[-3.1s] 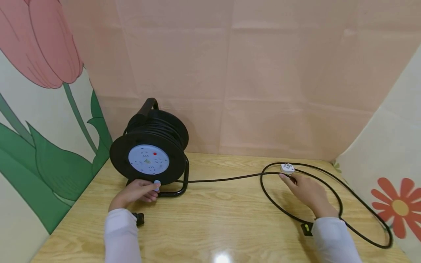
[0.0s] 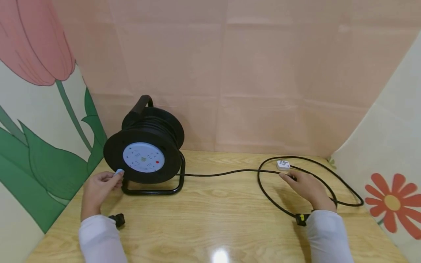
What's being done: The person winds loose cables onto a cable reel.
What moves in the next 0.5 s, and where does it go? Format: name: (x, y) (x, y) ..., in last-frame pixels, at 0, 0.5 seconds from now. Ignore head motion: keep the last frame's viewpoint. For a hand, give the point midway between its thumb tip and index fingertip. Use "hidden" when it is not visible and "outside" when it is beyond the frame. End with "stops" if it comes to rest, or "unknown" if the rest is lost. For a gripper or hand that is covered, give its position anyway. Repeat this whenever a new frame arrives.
right hand: (296, 180) (287, 177)

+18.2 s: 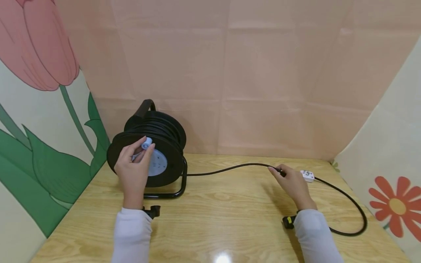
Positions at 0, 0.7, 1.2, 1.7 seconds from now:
black cable reel with blue socket face: (157, 150) (147, 143) (147, 147) (147, 148)
black cable with white plug: (276, 168) (269, 172) (266, 174) (264, 178)
left hand: (161, 142) (176, 148) (183, 155) (186, 160)
right hand: (282, 171) (274, 172) (274, 179) (269, 180)

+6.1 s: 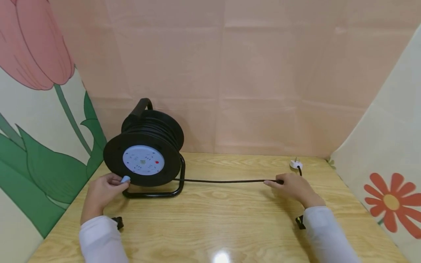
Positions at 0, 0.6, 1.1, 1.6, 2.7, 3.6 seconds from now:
black cable with white plug: (249, 181) (249, 176) (249, 182) (246, 175) (243, 175) (239, 171)
left hand: (138, 184) (136, 182) (129, 177) (125, 173) (119, 162) (118, 152)
right hand: (284, 185) (308, 177) (311, 187) (303, 184) (301, 180) (293, 175)

